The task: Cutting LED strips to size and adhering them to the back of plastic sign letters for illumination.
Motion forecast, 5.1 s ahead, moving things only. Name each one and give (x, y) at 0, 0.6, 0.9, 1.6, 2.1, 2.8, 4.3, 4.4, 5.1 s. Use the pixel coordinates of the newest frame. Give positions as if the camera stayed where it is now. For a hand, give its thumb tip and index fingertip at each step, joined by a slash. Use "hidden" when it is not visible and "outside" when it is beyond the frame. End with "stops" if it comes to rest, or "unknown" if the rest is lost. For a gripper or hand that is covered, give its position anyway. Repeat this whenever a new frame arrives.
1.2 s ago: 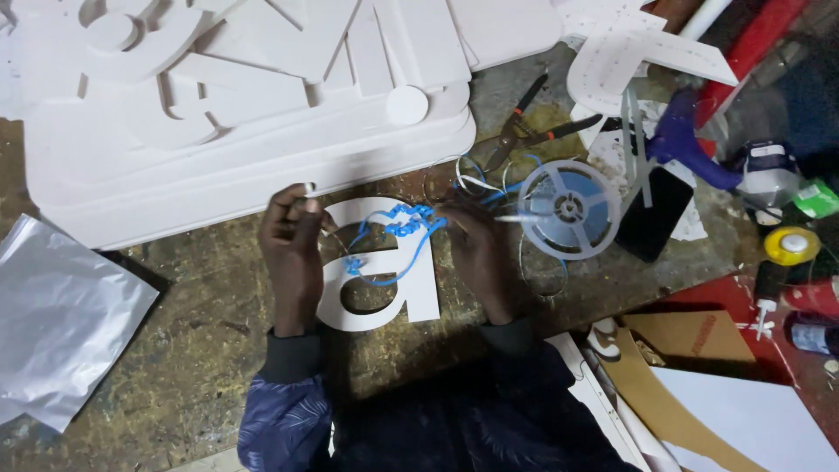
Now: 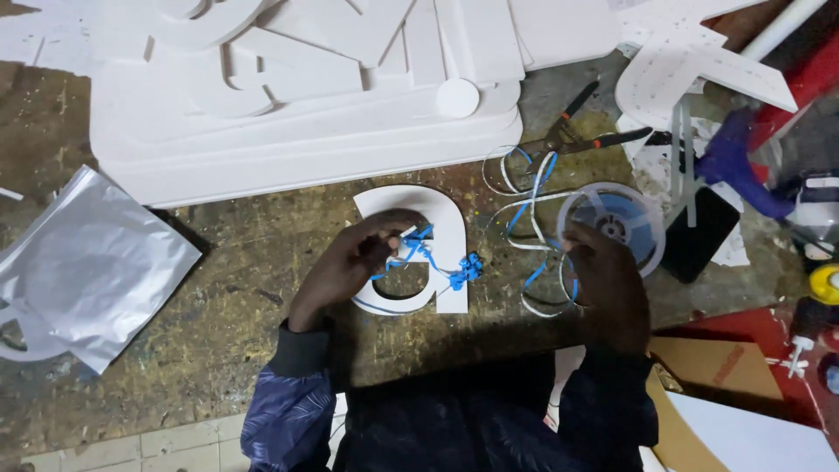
white plastic letter a: (417, 249) (417, 249) (417, 249) (417, 252) (417, 252) (412, 250) (440, 259) (446, 264) (448, 265)
LED strip with blue backing: (439, 273) (455, 278) (462, 269) (451, 290) (449, 288) (426, 283) (420, 279) (425, 268) (425, 263)
left hand: (397, 240)/(415, 222) (368, 258)/(377, 238) (399, 258)/(409, 243) (425, 249)/(434, 234) (423, 252)/(430, 232) (379, 249)/(380, 246) (402, 235)/(399, 221) (395, 231)/(397, 212) (390, 216)/(403, 210)
right hand: (569, 244)/(562, 227) (545, 224)/(541, 217) (561, 239)/(561, 213) (456, 267)/(448, 261) (450, 268)/(437, 253) (449, 273)/(430, 256) (430, 266)/(418, 250) (436, 265)/(429, 245) (443, 270)/(428, 231)

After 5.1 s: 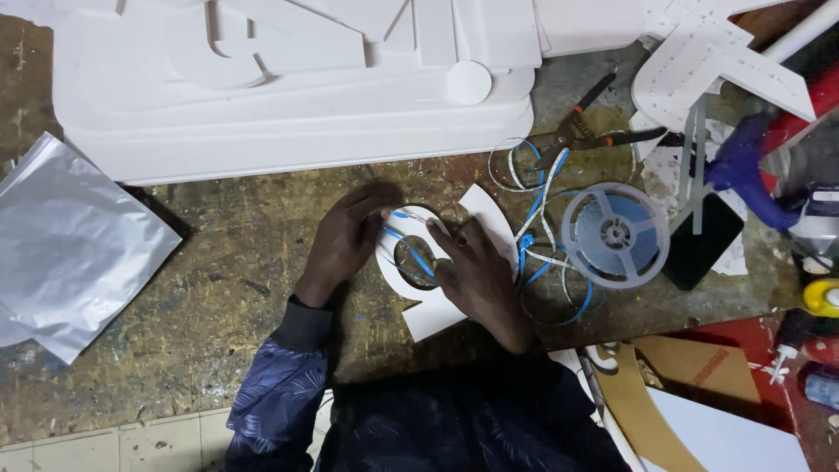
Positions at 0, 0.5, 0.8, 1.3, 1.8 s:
LED strip with blue backing: (422, 260) (389, 244) (397, 262) (399, 262) (404, 272)
left hand: (388, 210)/(402, 204) (239, 185)/(252, 178) (145, 219)/(89, 194) (371, 224)/(378, 218) (376, 253)/(387, 237)
right hand: (440, 267)/(426, 226) (434, 253)/(428, 228) (434, 248)/(430, 229) (426, 246)/(411, 225) (422, 244)/(404, 224)

